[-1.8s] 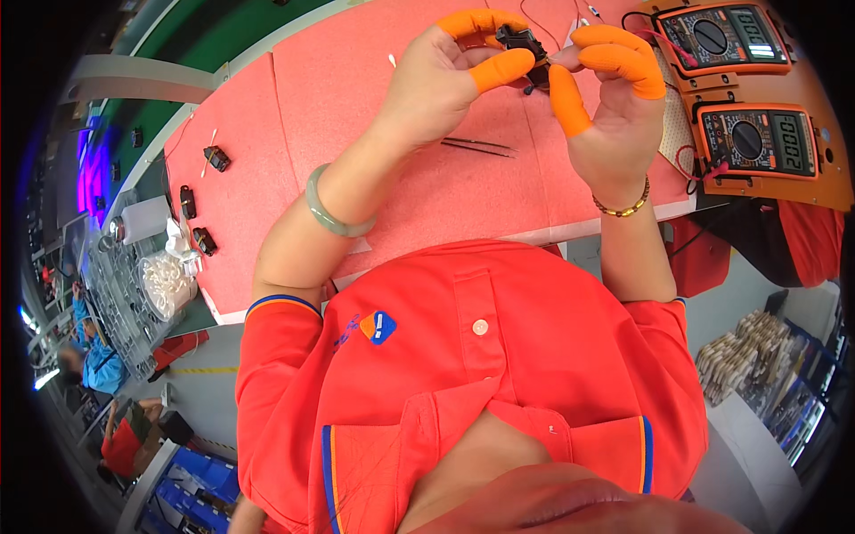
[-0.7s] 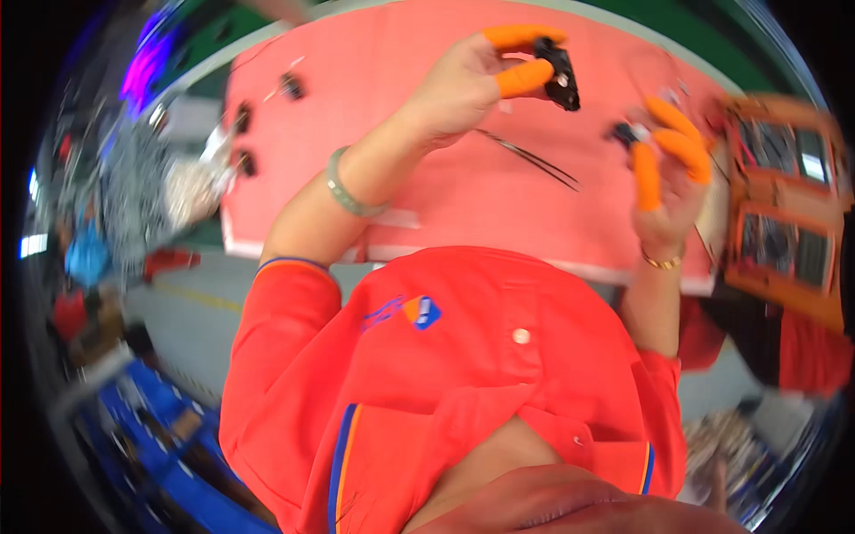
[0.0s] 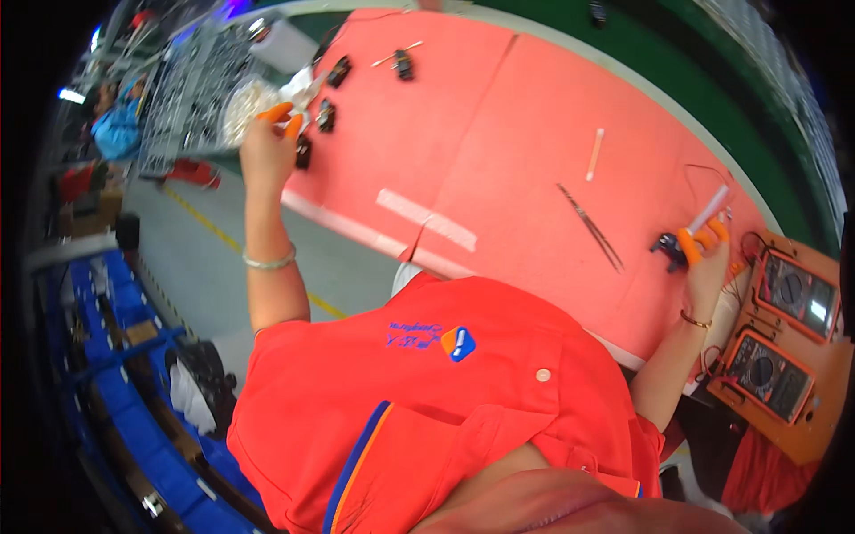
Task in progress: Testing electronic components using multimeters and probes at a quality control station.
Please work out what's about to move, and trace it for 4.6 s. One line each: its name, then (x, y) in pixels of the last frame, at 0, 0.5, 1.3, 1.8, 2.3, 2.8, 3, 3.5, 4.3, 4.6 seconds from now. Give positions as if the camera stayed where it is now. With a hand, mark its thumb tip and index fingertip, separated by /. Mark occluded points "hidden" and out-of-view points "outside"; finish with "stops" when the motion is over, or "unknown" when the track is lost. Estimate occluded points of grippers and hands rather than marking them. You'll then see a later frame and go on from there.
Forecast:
black test fixture with white tube and wires: (672, 250) (699, 138) (689, 74) (687, 74) (692, 71) (694, 72) (696, 71) (701, 74) (705, 75) (711, 83)
small black component: (597, 12) (599, 10) (676, 65) (686, 64) (687, 64) (689, 66) (692, 66) (691, 73) (694, 67) (701, 74)
small black component: hidden outside outside outside (673, 52) (673, 50) (679, 60) (678, 59) (672, 35) (708, 54)
left hand: (297, 118)/(292, 107) (607, 20)/outside (648, 47)/(639, 27) outside (652, 47)/(648, 42) (645, 40)/(645, 46) (657, 51)/(657, 51) (663, 53)/(660, 51) (654, 38)/(650, 22) (685, 58)/(689, 32)
right hand: (686, 232)/(696, 222) (728, 153)/(725, 142) (689, 70)/(686, 59) (691, 73)/(697, 71) (696, 71)/(700, 69) (699, 73)/(702, 71) (701, 75)/(703, 72) (705, 73)/(703, 67) (708, 80)/(707, 71) (712, 86)/(712, 80)

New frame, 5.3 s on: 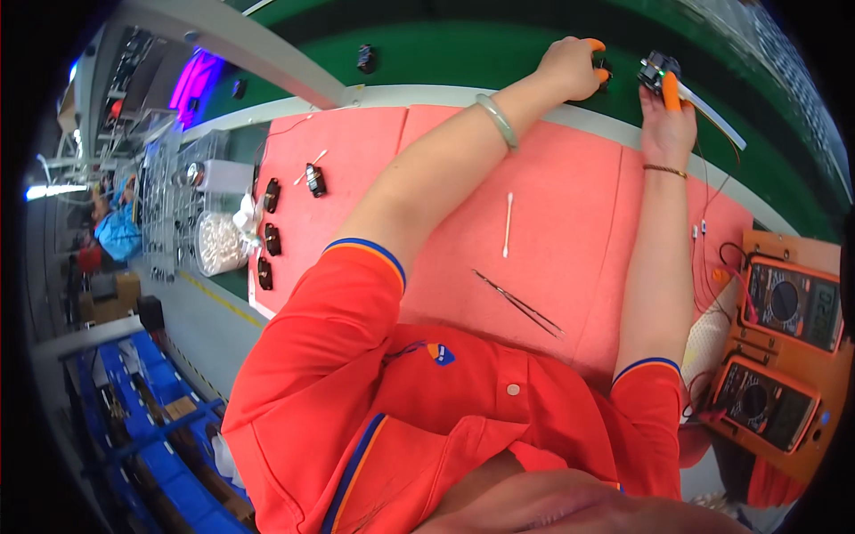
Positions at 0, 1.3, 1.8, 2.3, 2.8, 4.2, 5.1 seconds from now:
black test fixture with white tube and wires: (667, 76) (611, 64) (607, 64) (650, 70) (665, 74) hidden hidden
small black component: (652, 71) (596, 59) (594, 64) (634, 64) (650, 66) hidden hidden
small black component: (600, 72) hidden hidden hidden hidden (766, 169) (766, 169)
small black component: (366, 57) (622, 73) (593, 63) (579, 40) (605, 46) (735, 141) (735, 141)
left hand: (598, 75)/(594, 51) (575, 67)/(580, 54) (577, 65)/(581, 53) (561, 45)/(563, 31) (580, 36)/(592, 31) (754, 383)/(791, 372) (768, 374)/(818, 327)
right hand: (664, 81)/(668, 75) (607, 65)/(606, 58) (607, 74)/(612, 61) (658, 70)/(659, 58) (676, 77)/(677, 67) unknown

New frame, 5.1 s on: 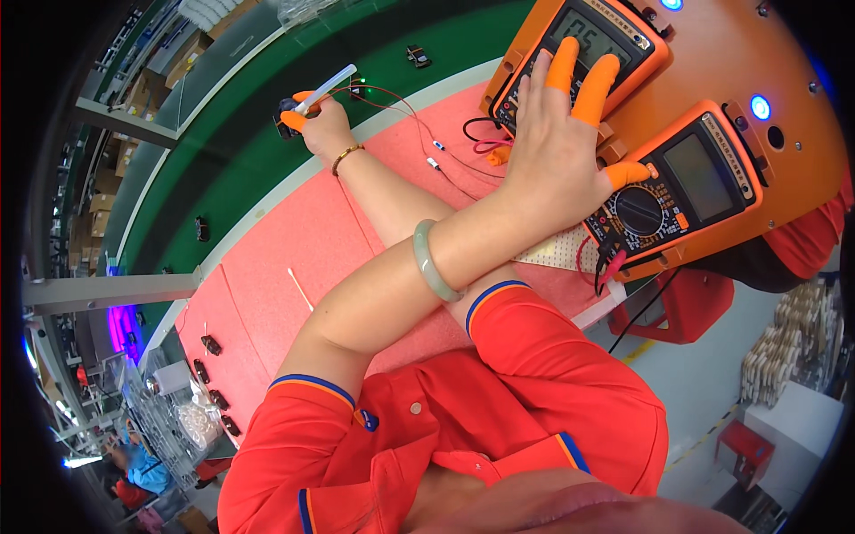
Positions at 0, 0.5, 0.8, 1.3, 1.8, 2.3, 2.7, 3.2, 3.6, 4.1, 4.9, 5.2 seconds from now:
black test fixture with white tube and wires: hidden hidden hidden (314, 101) (323, 103) (314, 113) (297, 122) (300, 122) (309, 96) (287, 129) (346, 63) (352, 58)
small black component: hidden hidden hidden (306, 109) (313, 108) (303, 118) (289, 129) (294, 129) (303, 103) (279, 135) (336, 70) (342, 66)
small black component: (202, 228) (202, 228) (202, 228) (202, 228) (261, 142) (276, 148) (274, 144) (271, 145) (263, 147) (266, 146) (260, 129) (307, 112)
left hand: (635, 174)/(608, 65) (641, 174)/(618, 63) (645, 164)/(623, 62) (240, 145)/(223, 127) (254, 150)/(260, 138) (270, 153)/(280, 140) (277, 150)/(287, 134) (276, 148)/(285, 133) (265, 150)/(274, 137) (272, 147)/(275, 135) (263, 132)/(272, 112) (325, 106)/(302, 96)

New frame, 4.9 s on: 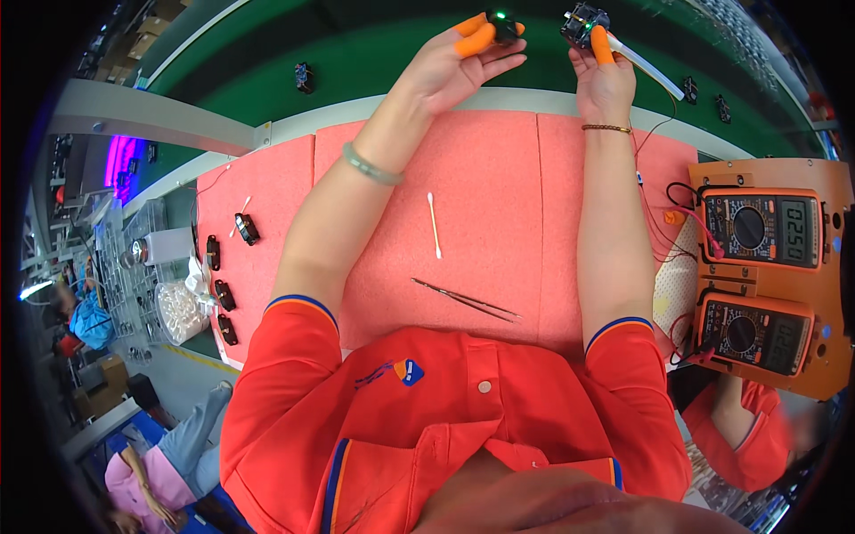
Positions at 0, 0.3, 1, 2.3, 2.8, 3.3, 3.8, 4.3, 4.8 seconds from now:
black test fixture with white tube and wires: (590, 29) (603, 32) (529, 43) (587, 45) (605, 47) (593, 38) (570, 42) (550, 36) (532, 42)
small black component: (576, 25) (588, 29) (515, 40) (571, 39) (591, 42) (580, 35) (557, 38) (537, 35) (520, 43)
small black component: (502, 25) (524, 40) hidden hidden hidden hidden hidden hidden hidden
small black component: (303, 77) (303, 77) (480, 24) (526, 45) (553, 53) (715, 105) stops
small black component: hidden hidden hidden (211, 109) (211, 109) (211, 109) (349, 21) (564, 55) (524, 42)
left hand: (490, 27)/(502, 14) (535, 45)/(512, 16) (449, 40)/(450, 28) (515, 55)/(513, 22) (546, 54)/(537, 40) (304, 46)/(294, 31) (341, 41)/(338, 21) (487, 33)/(486, 21) (490, 41)/(493, 34)
right hand: (600, 39)/(598, 32) (606, 40)/(604, 33) (528, 45)/(533, 40) (590, 49)/(592, 39) (607, 49)/(610, 39) (603, 49)/(605, 41) (574, 44)/(578, 38) (552, 41)/(557, 34) (549, 47)/(546, 33)

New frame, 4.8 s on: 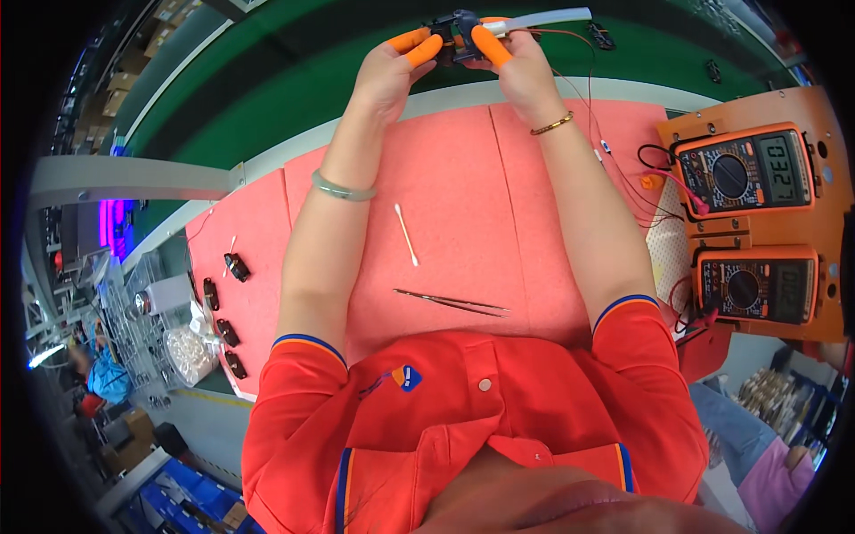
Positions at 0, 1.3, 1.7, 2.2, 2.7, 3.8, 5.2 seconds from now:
black test fixture with white tube and wires: (469, 33) (537, 22) (460, 31) (454, 39) (452, 41) (543, 29) (472, 39)
small black component: (457, 37) (529, 17) (510, 24) (506, 37) (500, 42) (444, 41) hidden
small black component: (442, 36) (466, 32) (603, 36) stops
small black component: hidden (195, 150) (195, 150) (195, 150) (195, 150) (195, 150) (437, 49)
left hand: (428, 42)/(431, 34) (463, 33)/(453, 18) (429, 40)/(432, 31) (428, 51)/(429, 45) (423, 51)/(421, 44) (445, 27)/(419, 22) (445, 45)/(452, 35)
right hand: (485, 34)/(481, 21) (541, 19)/(541, 8) (452, 45)/(461, 21) (452, 47)/(450, 31) (451, 50)/(451, 33) (548, 28)/(548, 19) (482, 39)/(474, 24)

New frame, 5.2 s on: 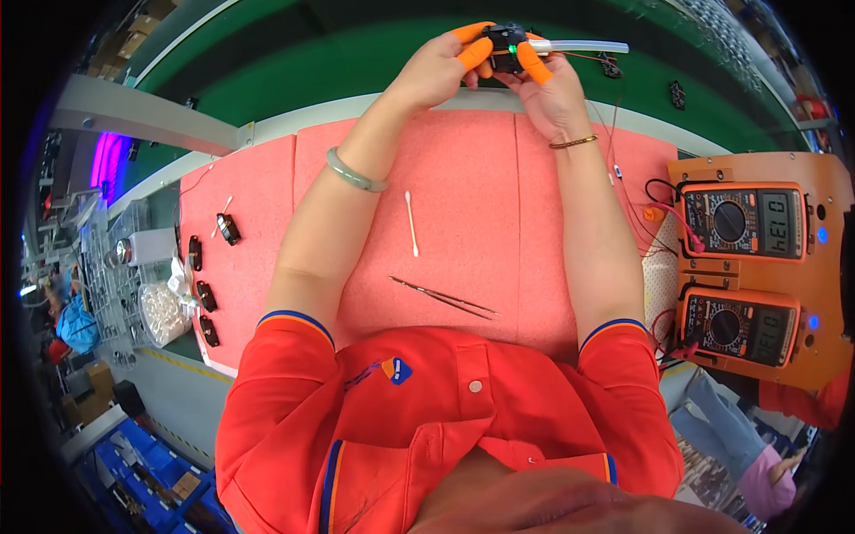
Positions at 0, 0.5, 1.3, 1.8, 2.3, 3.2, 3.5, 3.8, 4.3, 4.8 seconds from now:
black test fixture with white tube and wires: (514, 47) (497, 40) (503, 42) (554, 49) (567, 50) (515, 45) (514, 46) (509, 49) (497, 50) (479, 56)
small black component: (498, 48) (501, 40) (493, 43) (480, 30) (500, 49) (526, 44) (533, 42) (540, 41) stops
small black component: (191, 103) (191, 103) (191, 103) (191, 103) (191, 103) (449, 43) (501, 46) (483, 52) (548, 57) (531, 63)
left hand: (488, 46)/(495, 38) (468, 43)/(472, 33) (469, 44)/(463, 21) (464, 29)/(473, 14) (490, 32)/(483, 28) (450, 46)/(443, 36) (488, 52)/(485, 46) (487, 58)/(483, 49) (463, 55)/(465, 52) (463, 42)/(460, 48)
right hand: (525, 48)/(519, 33) (502, 51)/(503, 32) (495, 51)/(489, 39) (564, 50)/(554, 42) (574, 50)/(563, 41) (527, 43)/(514, 31) (525, 45)/(514, 34) (519, 51)/(507, 41) (493, 64)/(492, 54) (470, 76)/(477, 47)

